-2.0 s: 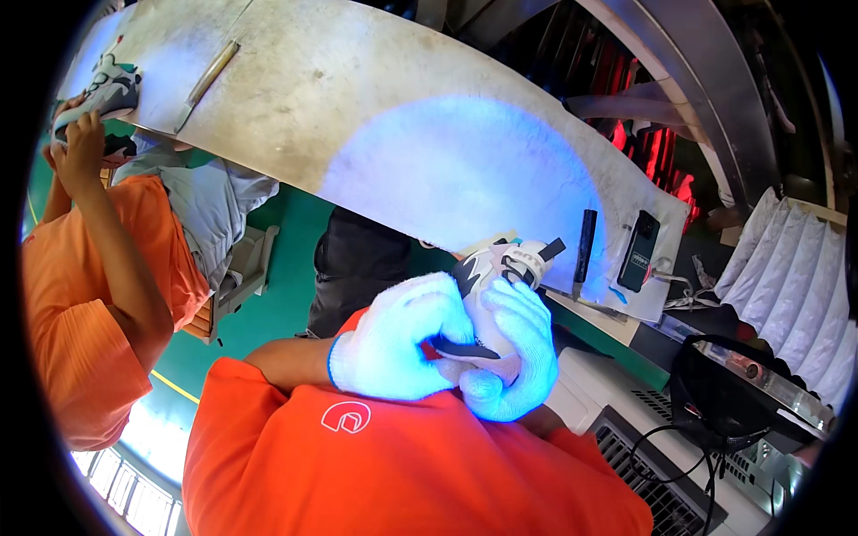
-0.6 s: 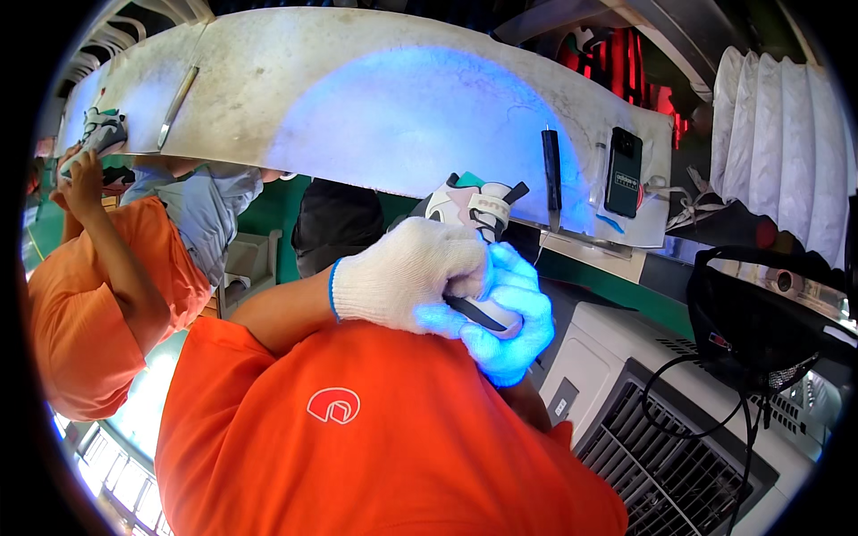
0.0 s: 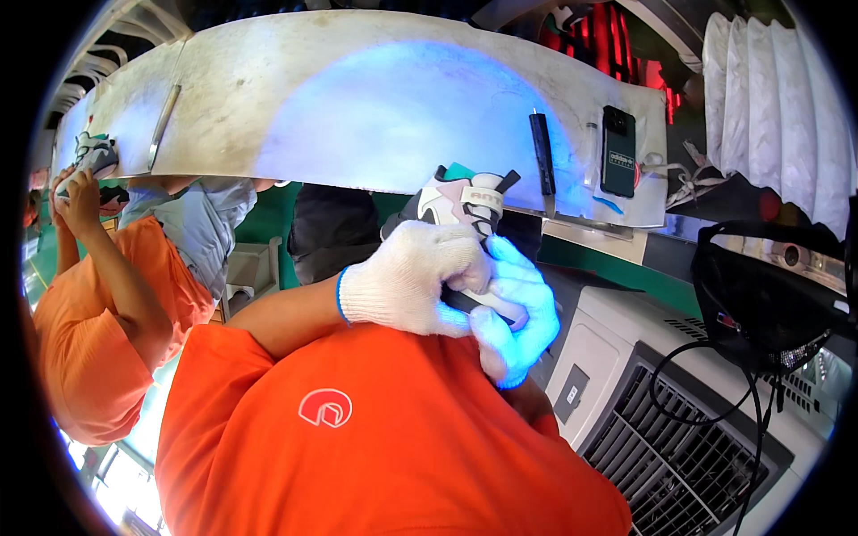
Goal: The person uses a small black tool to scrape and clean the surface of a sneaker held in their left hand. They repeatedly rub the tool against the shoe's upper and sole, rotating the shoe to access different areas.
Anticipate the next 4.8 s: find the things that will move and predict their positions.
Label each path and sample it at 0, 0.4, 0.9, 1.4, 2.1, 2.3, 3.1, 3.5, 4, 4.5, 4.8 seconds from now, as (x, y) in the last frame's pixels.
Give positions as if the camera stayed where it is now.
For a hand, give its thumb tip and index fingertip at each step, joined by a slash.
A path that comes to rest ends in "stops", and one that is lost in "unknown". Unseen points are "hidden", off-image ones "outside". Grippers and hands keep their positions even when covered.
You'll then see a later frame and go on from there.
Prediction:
grey and white sneaker: (463, 228) (457, 222) (452, 251) (445, 228) (437, 145) (445, 140) (454, 168) (459, 159) (460, 158) (440, 171) (435, 165)
left hand: (469, 317)/(467, 285) (473, 325)/(453, 280) (453, 303)/(451, 246) (444, 301)/(424, 269) (474, 222)/(477, 187) (473, 227)/(471, 185) (431, 200)/(435, 170) (447, 209)/(442, 176) (446, 207)/(461, 156) (450, 172)/(469, 137) (380, 142)/(395, 109)
right hand: (474, 318)/(492, 282) (494, 307)/(490, 285) (461, 304)/(483, 255) (470, 294)/(483, 247) (478, 232)/(492, 183) (462, 228)/(487, 175) (466, 219)/(491, 166) (459, 211)/(490, 163) (467, 192)/(480, 154) (471, 167)/(483, 149) (505, 171)/(516, 158)

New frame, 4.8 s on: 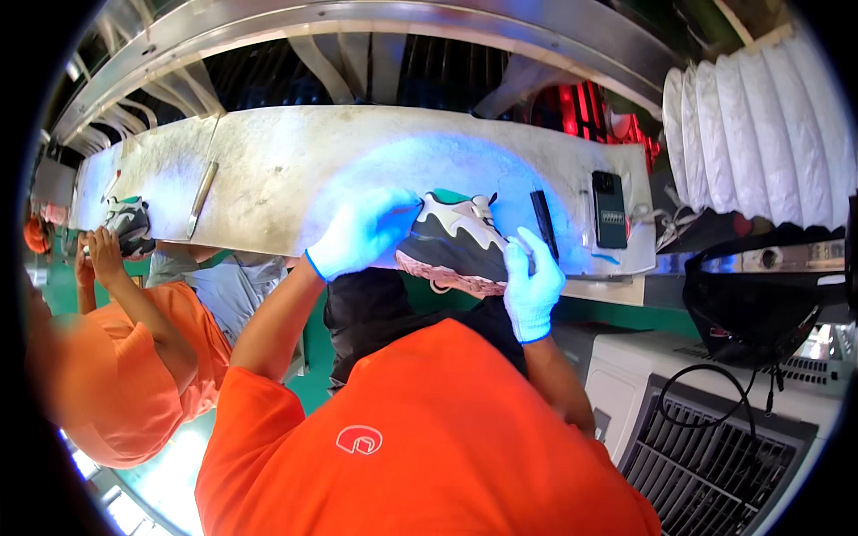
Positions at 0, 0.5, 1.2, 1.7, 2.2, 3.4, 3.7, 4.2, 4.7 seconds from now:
grey and white sneaker: (453, 244) (475, 204) (507, 207) (505, 245) (503, 236) (506, 226) (506, 246) (507, 225) (490, 233)
left hand: (405, 227)/(415, 198) (428, 242)/(450, 182) (457, 237)/(457, 179) (454, 272)/(469, 203) (454, 263)/(473, 195) (478, 253)/(469, 186) (498, 248)/(496, 207) (459, 251)/(465, 185) (449, 260)/(463, 189)
right hand: (512, 243)/(520, 230) (519, 167)/(477, 163) (568, 242)/(529, 154) (525, 302)/(530, 185) (518, 270)/(535, 210) (529, 297)/(532, 217) (529, 320)/(548, 154) (577, 271)/(577, 170) (529, 286)/(542, 182)

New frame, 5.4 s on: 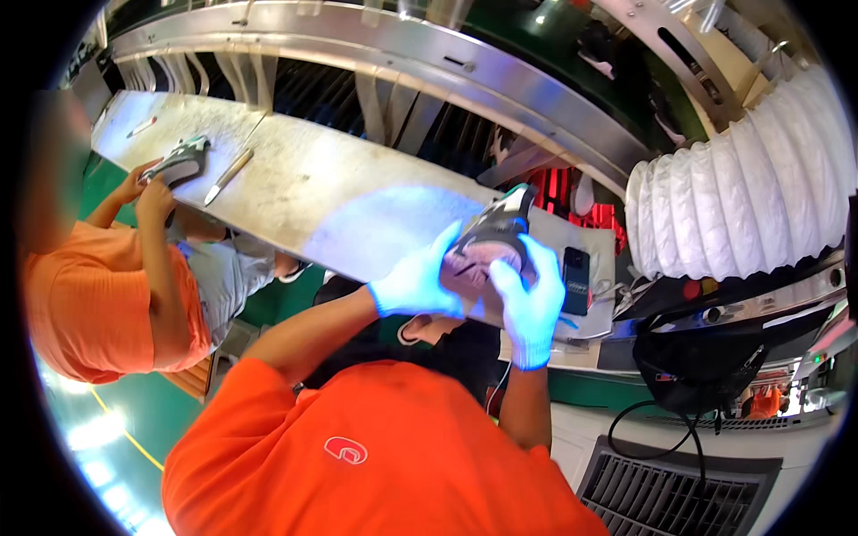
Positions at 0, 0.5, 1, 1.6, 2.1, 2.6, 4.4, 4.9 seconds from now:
grey and white sneaker: (491, 241) (399, 341) (401, 337) (396, 332) (396, 331) (397, 332) (402, 303) (379, 280)
black-handled scraping knife: (516, 283) (516, 283) (516, 283) (516, 283) (516, 283) (516, 283) (516, 283) (504, 266)
left hand: (465, 295)/(464, 219) (391, 382)/(384, 338) (378, 372)/(388, 345) (380, 371)/(371, 341) (387, 373)/(369, 343) (388, 374)/(373, 339) (403, 365)/(391, 272) (359, 333)/(365, 251)
right hand: (496, 264)/(519, 240) (396, 377)/(414, 349) (396, 382)/(408, 350) (385, 372)/(405, 348) (388, 363)/(406, 340) (393, 367)/(413, 340) (431, 336)/(444, 288) (494, 264)/(505, 256)

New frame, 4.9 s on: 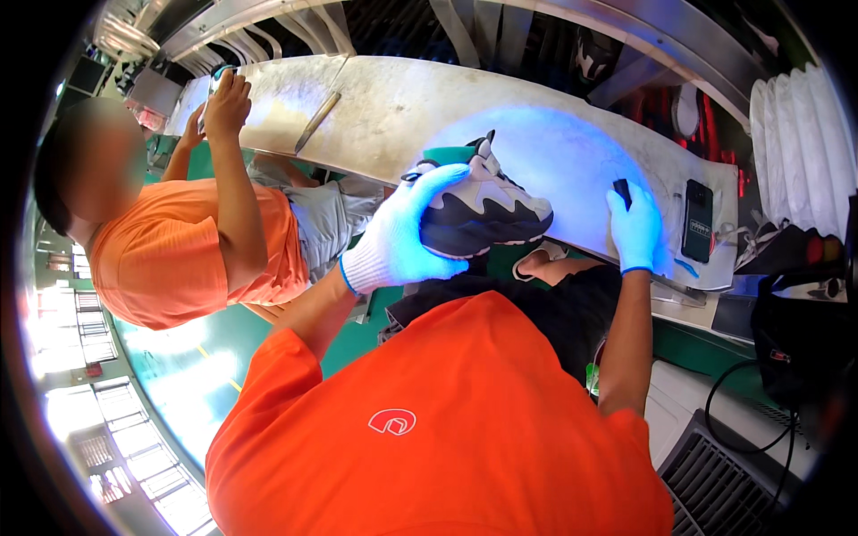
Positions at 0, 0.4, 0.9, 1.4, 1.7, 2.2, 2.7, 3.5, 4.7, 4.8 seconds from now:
grey and white sneaker: (480, 204) (468, 204) (463, 198) (469, 199) (460, 199) (457, 196) (467, 177) (500, 175) (506, 174) (532, 175)
black-handled scraping knife: (623, 196) (520, 165) (511, 186) (527, 193) (514, 191) (510, 188) (505, 147) (640, 202) (570, 171) (600, 186)
left hand: (459, 263)/(463, 172) (462, 271)/(467, 168) (463, 261)/(463, 154) (458, 258)/(457, 170) (453, 255)/(444, 174) (454, 234)/(441, 175) (440, 188)/(447, 153) (535, 218)/(543, 192) (461, 206)/(475, 167) (480, 198)/(503, 157)
right hand: (612, 192)/(624, 184) (564, 103)/(546, 119) (574, 125)/(542, 140) (589, 135)/(561, 147) (573, 131)/(543, 142) (558, 123)/(533, 140) (475, 98)/(482, 114) (622, 188)/(631, 188) (539, 139)/(546, 153) (567, 154)/(575, 166)

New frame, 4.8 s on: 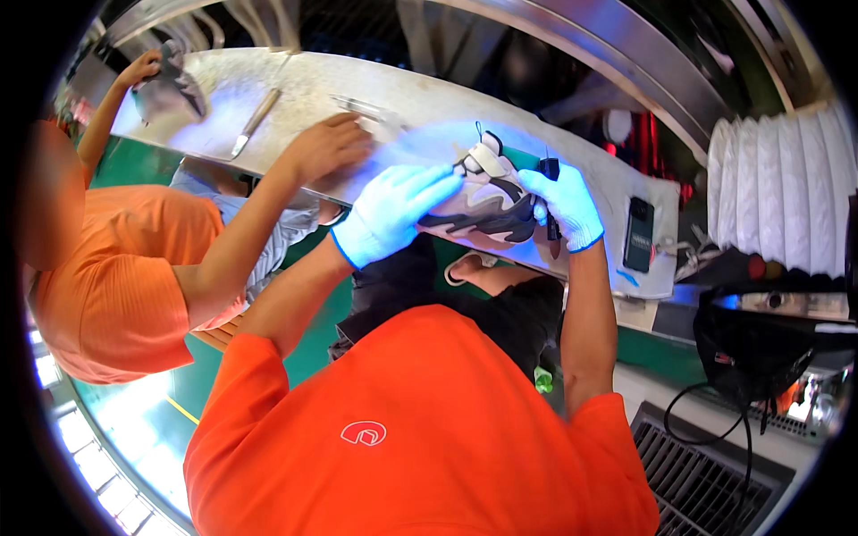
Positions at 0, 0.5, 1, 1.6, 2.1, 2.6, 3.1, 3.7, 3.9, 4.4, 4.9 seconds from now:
grey and white sneaker: (483, 194) (498, 199) (499, 205) (503, 205) (502, 209) (501, 208) (493, 209) (496, 215) (493, 216) (494, 215) (489, 226)
black-handled scraping knife: (551, 208) (571, 217) (554, 207) (554, 207) (560, 212) (591, 244) (527, 251) (528, 262) (527, 263) (531, 267) (534, 273)
left hand: (428, 216)/(457, 176) (479, 245)/(519, 161) (486, 251)/(519, 164) (484, 251)/(522, 166) (486, 256)/(518, 174) (488, 257)/(515, 172) (483, 263)/(517, 184) (474, 254)/(516, 180) (477, 263)/(513, 185) (474, 259)/(511, 185) (475, 267)/(512, 200)
right hand: (519, 174)/(525, 185) (603, 169)/(581, 173) (617, 176)/(574, 174) (609, 164)/(578, 171) (622, 182)/(599, 185) (624, 202)/(608, 208) (487, 252)/(522, 216) (495, 261)/(507, 221) (494, 261)/(504, 230) (507, 261)/(509, 239) (513, 264)/(512, 258)

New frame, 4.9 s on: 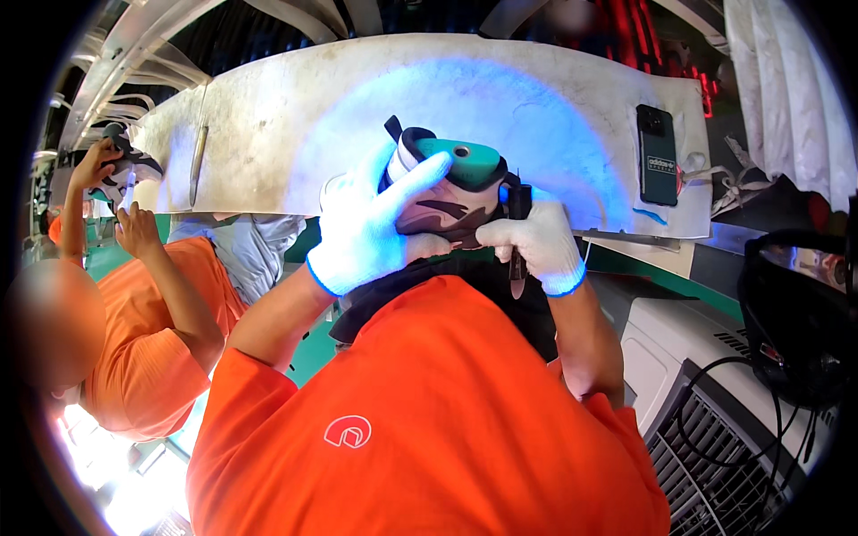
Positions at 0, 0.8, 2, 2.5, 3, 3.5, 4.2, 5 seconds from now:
grey and white sneaker: (440, 190) (440, 194) (421, 180) (436, 171) (413, 203) (411, 208) (413, 208) (422, 120)
black-handled scraping knife: (517, 230) (499, 219) (495, 160) (498, 192) (502, 189) (492, 173) (408, 121) (533, 121)
left hand: (436, 243)/(446, 156) (435, 243)/(443, 160) (438, 226)/(446, 142) (450, 220)/(403, 102) (426, 250)/(411, 227) (407, 254)/(398, 235) (429, 241)/(406, 221) (329, 100)/(325, 71)
right hand: (486, 227)/(487, 217) (508, 147)/(497, 161) (464, 141)/(480, 121) (528, 120)/(508, 131) (498, 142)/(480, 144) (470, 141)/(455, 153) (381, 139)/(387, 149) (451, 145)/(506, 83)

